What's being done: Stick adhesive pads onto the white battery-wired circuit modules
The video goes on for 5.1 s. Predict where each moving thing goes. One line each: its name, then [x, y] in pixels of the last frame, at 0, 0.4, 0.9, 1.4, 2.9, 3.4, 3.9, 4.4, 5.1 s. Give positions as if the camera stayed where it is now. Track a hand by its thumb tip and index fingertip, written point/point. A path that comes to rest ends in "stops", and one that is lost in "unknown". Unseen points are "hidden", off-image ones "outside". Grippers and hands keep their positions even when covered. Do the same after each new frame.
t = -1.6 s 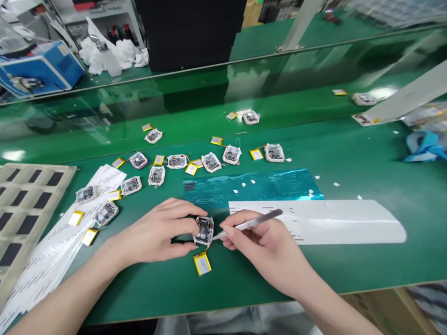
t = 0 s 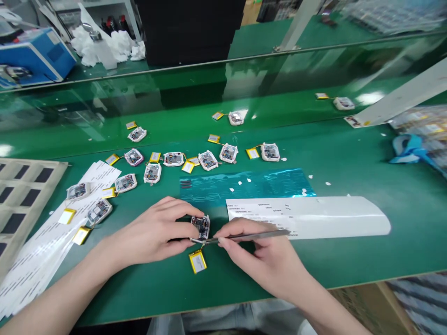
metal tweezers: [248, 237] [268, 267] [260, 292] [263, 290] hidden hidden [270, 236] [297, 244] [291, 249]
white circuit module with yellow battery: [200, 228] [205, 228] [209, 228] [210, 228] [203, 181] [122, 115] stops
white circuit module with yellow battery: [137, 134] [137, 134] [137, 134] [137, 134] [137, 134] [103, 119] [79, 108] [203, 228] [204, 234]
left hand: [191, 237]/[197, 242] [204, 240]/[209, 243] [204, 238]/[213, 244] [204, 238]/[213, 243] [190, 186]/[197, 175] [116, 130]/[108, 124] [100, 111]/[96, 114] [188, 229]/[202, 218] [202, 243]/[213, 217]
right hand: [224, 237]/[217, 243] [238, 247]/[227, 250] [239, 259]/[223, 255] [244, 260]/[227, 256] unknown

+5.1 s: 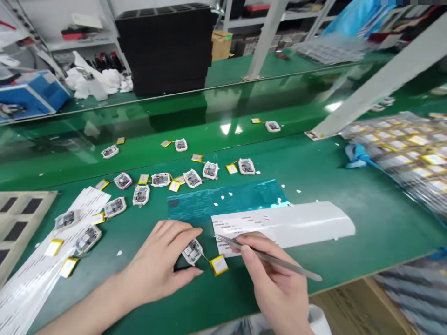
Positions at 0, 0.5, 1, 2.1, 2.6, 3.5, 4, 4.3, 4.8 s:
metal tweezers: [267, 258] [260, 257] [256, 262] [196, 188] [205, 185] [216, 226] [217, 227] [216, 229] [216, 230]
white circuit module with yellow battery: [192, 251] [183, 249] [186, 248] stops
left hand: [193, 261]/[200, 233] [183, 251]/[192, 240] [186, 250]/[195, 242] [179, 228]/[182, 213] [176, 223]/[182, 211] [180, 264]/[184, 263] [182, 262]/[183, 264] [183, 262]/[184, 263] [182, 262]/[188, 264]
right hand: [241, 243]/[234, 241] [235, 245]/[229, 245] [229, 252]/[224, 260] [179, 194]/[188, 194] [188, 187]/[197, 188] [195, 242]/[202, 243] [197, 240]/[200, 244] [197, 241]/[199, 245] [198, 243]/[198, 248]

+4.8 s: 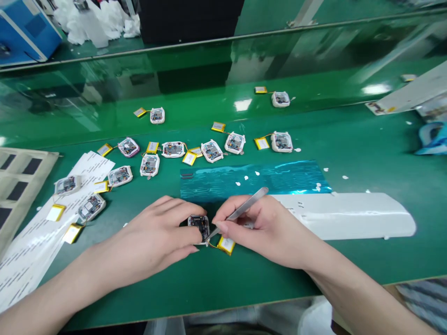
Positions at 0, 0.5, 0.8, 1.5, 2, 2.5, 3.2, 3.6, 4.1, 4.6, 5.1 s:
metal tweezers: [238, 212] [253, 199] [337, 189] [399, 221] [369, 201] [397, 196] [246, 197] [246, 198] [238, 200] [264, 180] [250, 192]
white circuit module with yellow battery: [198, 229] [198, 229] [197, 224] [192, 221] [191, 209] [195, 220] [207, 221] [209, 221] [210, 221] [207, 219] [196, 218]
left hand: [194, 241]/[201, 243] [199, 241]/[198, 244] [195, 237]/[200, 240] [198, 233]/[206, 227] [262, 230]/[277, 212] [210, 223]/[208, 203] [195, 228]/[205, 214] [199, 228]/[208, 222] [201, 233]/[210, 230] [200, 230]/[205, 224] [185, 225]/[200, 218]
right hand: [216, 224]/[215, 228] [224, 206]/[225, 208] [298, 187]/[281, 187] [379, 216]/[334, 212] [348, 197]/[313, 196] [396, 195]/[338, 196] [219, 208]/[219, 210] [216, 209]/[219, 213] [215, 208]/[217, 213] [238, 181]/[234, 184] [228, 194]/[229, 200]

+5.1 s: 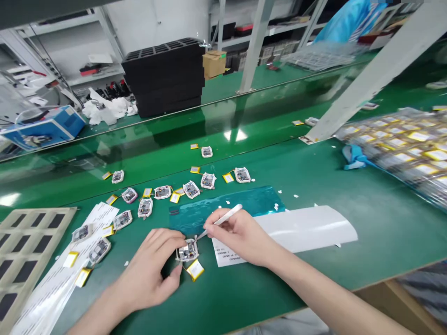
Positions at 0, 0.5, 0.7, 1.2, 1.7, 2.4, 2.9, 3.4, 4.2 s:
metal tweezers: [220, 221] [204, 252] [200, 256] [205, 252] [207, 246] [211, 251] [211, 265] [209, 262] [209, 226]
left hand: [176, 257]/[188, 249] [191, 241]/[196, 245] [188, 244]/[197, 245] [192, 248]/[198, 244] [184, 265]/[194, 252] [191, 258]/[200, 252] [190, 260]/[197, 255] [194, 260]/[200, 256] [192, 259]/[192, 251]
right hand: [202, 224]/[207, 229] [200, 237]/[202, 242] [201, 236]/[201, 242] [211, 229]/[205, 236] [206, 233]/[196, 236] [208, 236]/[200, 240] [206, 240]/[205, 243] [207, 242]/[205, 242] [197, 238]/[208, 246]

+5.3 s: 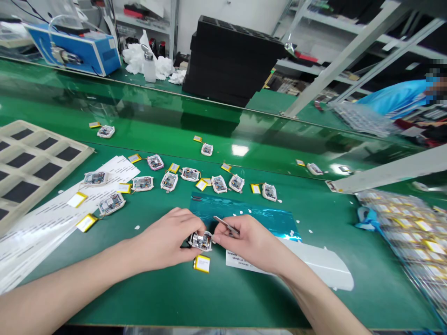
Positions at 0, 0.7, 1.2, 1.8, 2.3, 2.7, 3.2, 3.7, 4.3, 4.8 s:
metal tweezers: [227, 226] [226, 228] [215, 233] [224, 234] [231, 235] [230, 231] [231, 224] [230, 229] [210, 229] [204, 230]
white circuit module with yellow battery: [201, 240] [201, 240] [201, 240] [198, 240] [205, 242] [205, 243] [204, 242] [203, 244] [192, 228] [189, 232]
left hand: [196, 246]/[199, 242] [198, 246]/[200, 243] [200, 247]/[201, 239] [204, 249]/[202, 241] [203, 247]/[203, 238] [199, 247]/[210, 240] [206, 252]/[207, 240] [200, 253]/[203, 240] [206, 230]/[204, 221] [196, 232]/[201, 220]
right hand: [213, 235]/[221, 247] [210, 238]/[221, 249] [213, 230]/[208, 238] [220, 235]/[212, 246] [213, 229]/[211, 238] [210, 230]/[209, 244] [212, 222]/[225, 248] [212, 231]/[206, 248] [222, 228]/[209, 233] [219, 228]/[211, 237]

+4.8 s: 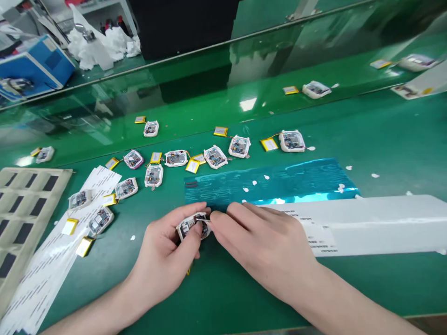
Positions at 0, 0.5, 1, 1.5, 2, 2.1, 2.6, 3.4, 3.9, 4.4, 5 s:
metal tweezers: [207, 221] [208, 219] [208, 217] hidden hidden hidden hidden [224, 223] [224, 228] [211, 225] [219, 189]
white circuit module with yellow battery: [193, 227] [192, 226] [190, 227] [192, 225] [194, 220] [194, 220] [197, 219] [188, 220] [186, 225] [121, 165] [142, 122]
left hand: [200, 224]/[206, 208] [200, 225]/[208, 210] [201, 219]/[206, 214] [197, 220]/[210, 210] [197, 220]/[208, 206] [198, 219]/[207, 206] [200, 220]/[209, 207] [200, 211]/[207, 201] [201, 217]/[205, 207] [122, 142]/[136, 150] [145, 120]/[136, 115]
right hand: [223, 215]/[221, 226] [220, 221]/[211, 214] [220, 217]/[213, 212] [210, 217]/[216, 239] [208, 216]/[216, 236] [207, 218]/[216, 237] [205, 214]/[221, 237] [207, 220]/[231, 243] [209, 225]/[224, 247] [199, 217]/[205, 231] [212, 196]/[210, 188]

